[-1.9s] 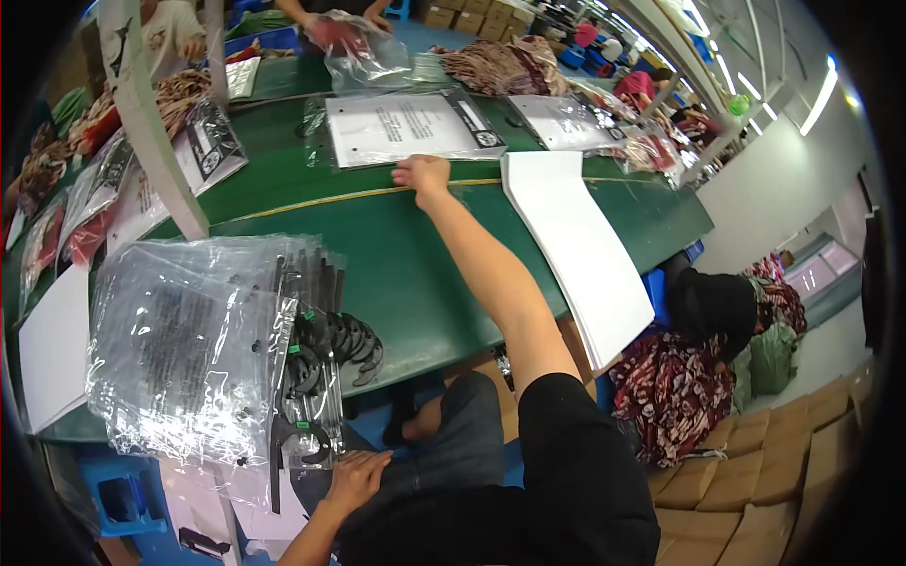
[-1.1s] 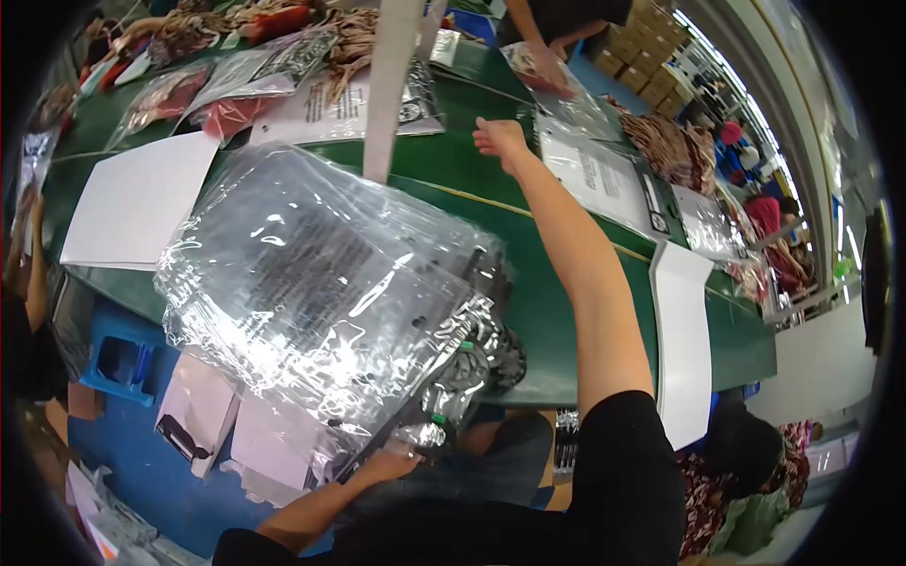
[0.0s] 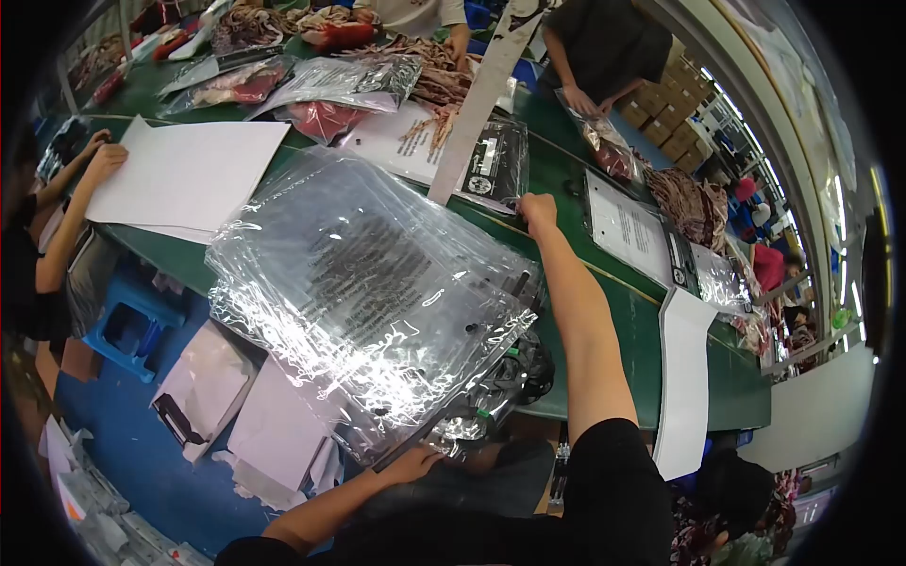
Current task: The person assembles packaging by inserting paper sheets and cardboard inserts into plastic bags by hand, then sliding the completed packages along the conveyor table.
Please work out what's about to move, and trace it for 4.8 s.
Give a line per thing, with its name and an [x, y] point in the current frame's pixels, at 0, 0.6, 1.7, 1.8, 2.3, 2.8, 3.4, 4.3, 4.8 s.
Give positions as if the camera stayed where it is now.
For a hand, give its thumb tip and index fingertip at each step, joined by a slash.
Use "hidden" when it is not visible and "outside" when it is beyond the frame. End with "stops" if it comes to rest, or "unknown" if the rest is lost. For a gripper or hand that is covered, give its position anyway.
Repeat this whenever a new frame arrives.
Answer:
filled clear package with black-header insert: [436, 149] [483, 156] stops
clear plastic bag with black hook: [368, 290] [368, 290] [368, 290] [368, 290] [370, 286] [413, 344] [631, 314] [576, 309] [587, 344]
left hand: [438, 459]/[435, 457] [435, 469]/[440, 458] [280, 386]/[279, 373] [281, 394]/[279, 381] [294, 415]/[289, 397] [293, 377]/[301, 359] [614, 225]/[645, 228] [587, 384]/[578, 367] [569, 466]/[587, 443]
right hand: [526, 201]/[524, 209] [581, 270]/[576, 271] [543, 393]/[543, 383] [527, 375]/[525, 362] [492, 359]/[477, 354] [586, 381]/[607, 370] [671, 423]/[686, 416] [610, 410]/[618, 398] [627, 418]/[628, 408]

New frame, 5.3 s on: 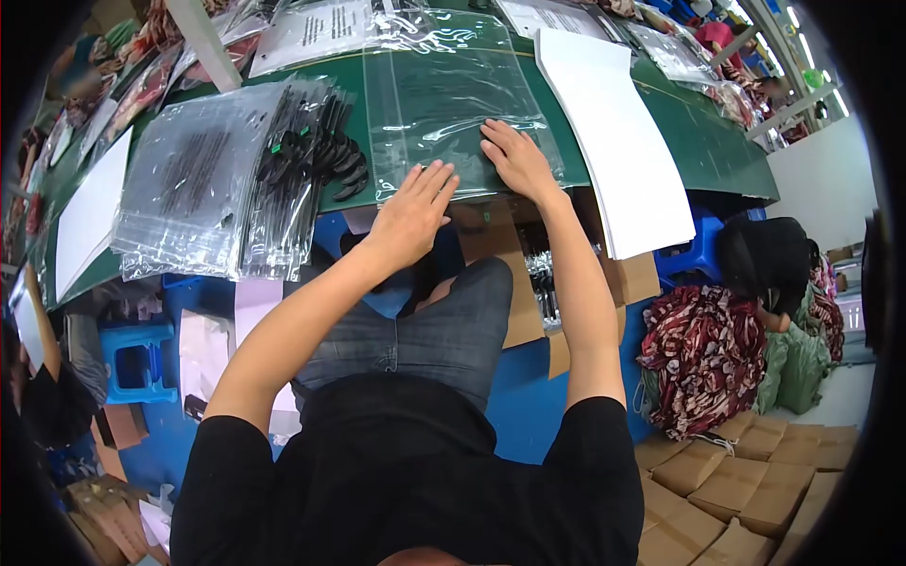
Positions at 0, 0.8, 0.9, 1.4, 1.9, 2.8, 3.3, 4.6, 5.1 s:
clear plastic bag with black hook: [453, 110] [455, 113] [456, 111] [466, 101] [463, 94] [447, 96] [438, 97] [470, 117] [463, 117]
white cardboard insert with black header: [619, 139] [619, 139] [619, 139] [619, 139] [619, 139] [599, 117] [612, 151] [482, 292] [508, 265]
left hand: [444, 217]/[453, 177] [458, 229]/[475, 200] [475, 215]/[493, 181] [453, 182]/[462, 135] [446, 171]/[413, 127] unknown
right hand: [484, 146]/[486, 129] [504, 144]/[506, 138] [506, 132]/[508, 126] [465, 158]/[468, 141] [485, 170]/[492, 137] [588, 45]/[593, 43] [617, 63]/[620, 70] [474, 238]/[473, 232] [481, 217]/[471, 212]

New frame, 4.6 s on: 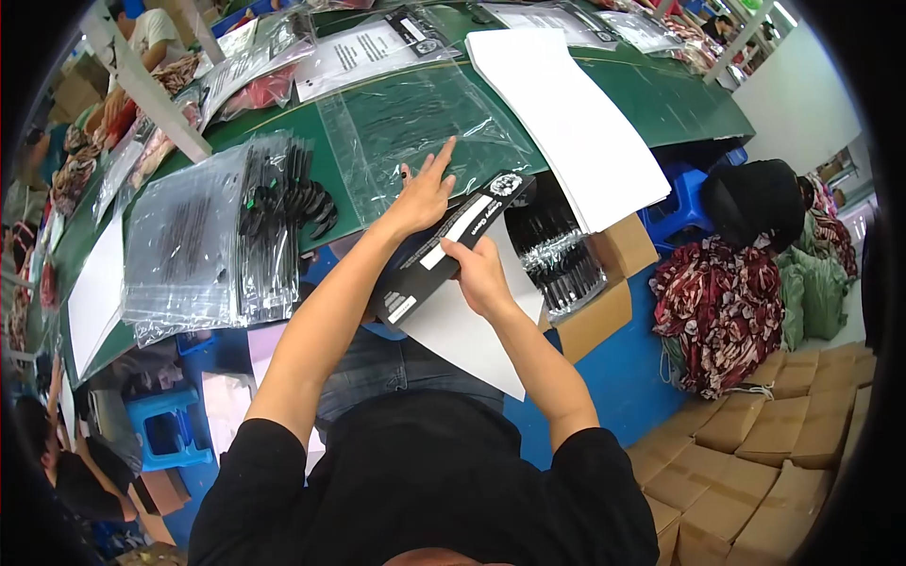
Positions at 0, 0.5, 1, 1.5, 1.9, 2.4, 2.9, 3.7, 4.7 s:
clear plastic bag with black hook: [418, 134] [410, 135] [396, 133] [389, 134] [387, 133] [400, 121] [387, 127] [389, 142] [373, 148]
white cardboard insert with black header: [467, 297] [488, 266] [488, 269] [485, 277] [467, 274] [467, 274] [480, 258] [459, 260] [476, 256]
left hand: [450, 187]/[449, 139] [451, 180]/[446, 135] [445, 186]/[435, 144] [436, 248]/[406, 204] [424, 255]/[401, 211] [408, 187]/[419, 161] [433, 214]/[450, 201] [435, 192]/[447, 171] [429, 304]/[441, 294]
right hand: [442, 246]/[441, 241] [445, 225]/[437, 223] [455, 187]/[446, 189] [467, 175]/[464, 175] [427, 198]/[431, 190] [420, 193]/[423, 188] [424, 216]/[423, 209] [406, 214]/[403, 195] [413, 188]/[416, 180]

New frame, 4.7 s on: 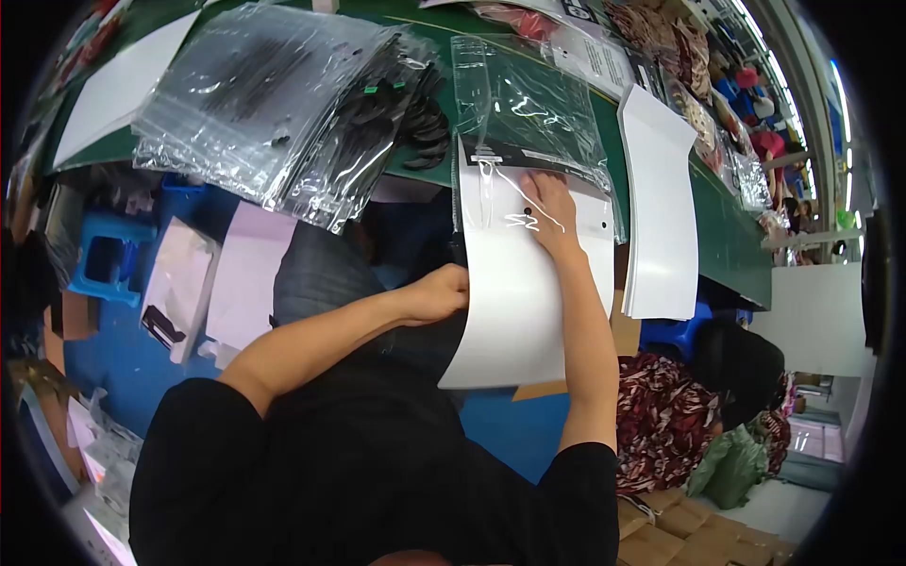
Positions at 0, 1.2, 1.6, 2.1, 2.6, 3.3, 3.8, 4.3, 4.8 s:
clear plastic bag with black hook: [528, 130] [539, 132] [540, 145] [541, 149] [533, 163] [548, 155] [560, 151] [549, 146] [557, 160]
white cardboard insert with black header: [531, 276] [532, 297] [508, 298] [512, 277] [516, 224] [526, 211] [529, 214] [528, 209] [537, 212]
left hand: [485, 302]/[499, 298] [495, 221]/[514, 204] [481, 245]/[500, 230] [486, 248]/[503, 231] [489, 258]/[508, 242] [496, 256]/[510, 236] [499, 266]/[513, 239] [497, 259]/[510, 229] [488, 264]/[503, 241]
right hand: [526, 185]/[529, 179] [520, 178]/[528, 170] [509, 180]/[520, 178] [516, 167]/[525, 160] [527, 110]/[547, 108] [584, 95]/[577, 111] [602, 89]/[586, 98] [570, 107]/[559, 106] [578, 92]/[562, 97]

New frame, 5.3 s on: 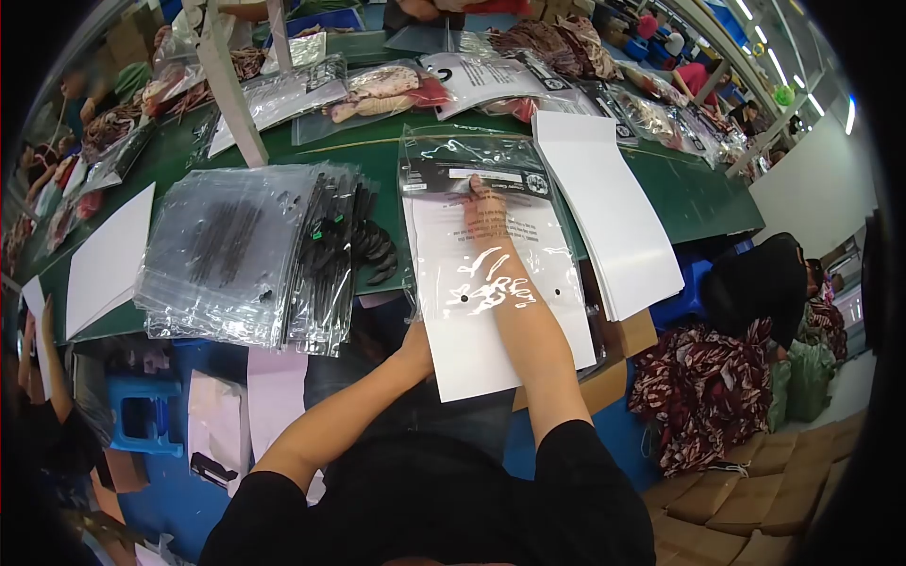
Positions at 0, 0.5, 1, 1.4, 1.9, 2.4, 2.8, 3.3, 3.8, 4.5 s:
clear plastic bag with black hook: [488, 226] [484, 235] [484, 233] [486, 230] [520, 210] [468, 30] [450, 79] [430, 72] [508, 81] [508, 81]
white cardboard insert with black header: [488, 269] [481, 242] [484, 236] [486, 232] [521, 213] [468, 30] [450, 79] [430, 72] [508, 81] [508, 81]
clear plastic bag with black hook: [234, 248] [234, 248] [234, 248] [234, 248] [234, 248] [234, 248] [234, 248] [234, 248] [243, 262] [188, 259]
left hand: [465, 334]/[470, 309] [453, 352]/[462, 331] [457, 340]/[466, 320] [448, 339]/[459, 320] [461, 355]/[469, 330] [408, 380]/[412, 366] [362, 380]/[363, 367] [365, 386]/[366, 370] [226, 308]/[218, 285] [210, 324]/[195, 291]
right hand: [469, 175]/[474, 176] [472, 150]/[465, 155] [426, 235]/[435, 215] [576, 229]/[584, 210] [580, 184]/[580, 168] [504, 46]/[508, 48] [452, 81]/[458, 91] [432, 88]/[425, 107] [317, 249]/[330, 229] [129, 214]/[140, 214]

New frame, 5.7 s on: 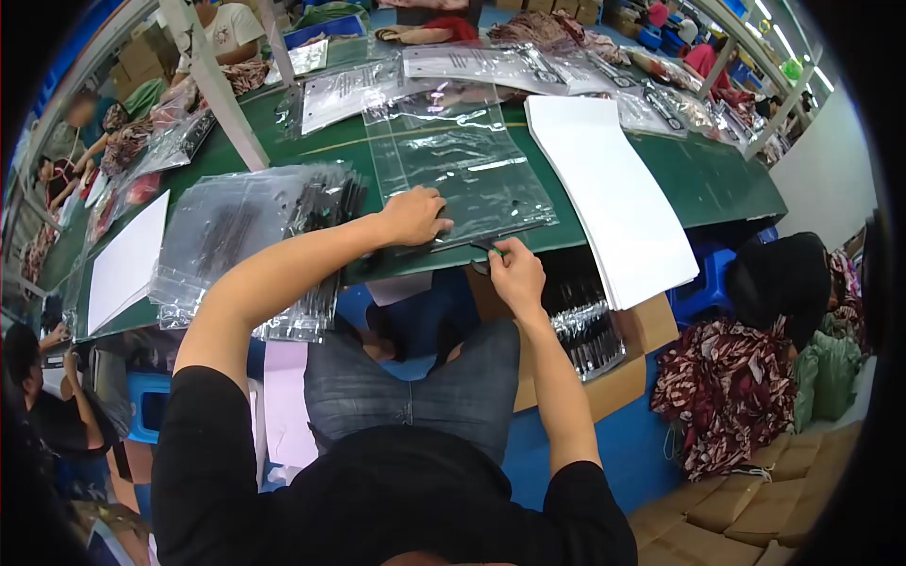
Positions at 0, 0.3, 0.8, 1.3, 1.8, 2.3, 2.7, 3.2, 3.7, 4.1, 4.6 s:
clear plastic bag with black hook: [453, 163] [457, 168] [449, 179] [449, 181] [453, 172] [454, 174] [453, 181] [436, 170] [437, 175] [438, 178] [441, 182]
white cardboard insert with black header: [612, 195] [612, 195] [612, 195] [612, 195] [612, 195] [612, 195] [612, 195] [582, 171] [591, 178] [591, 185] [594, 201]
left hand: [440, 222]/[439, 204] [449, 227]/[445, 210] [460, 293]/[455, 250] [468, 254]/[473, 219] [455, 229]/[443, 190] [443, 214]/[418, 184] [451, 243]/[437, 210] [448, 241]/[436, 212] unknown
right hand: [492, 253]/[499, 250] [487, 253]/[495, 253] [514, 221]/[513, 215] [491, 229]/[486, 226] [461, 190]/[460, 170] [498, 185]/[511, 165] [520, 145]/[518, 161] [549, 98]/[561, 98] [566, 100]/[571, 103] [575, 102]/[582, 102] [575, 136]/[580, 136]

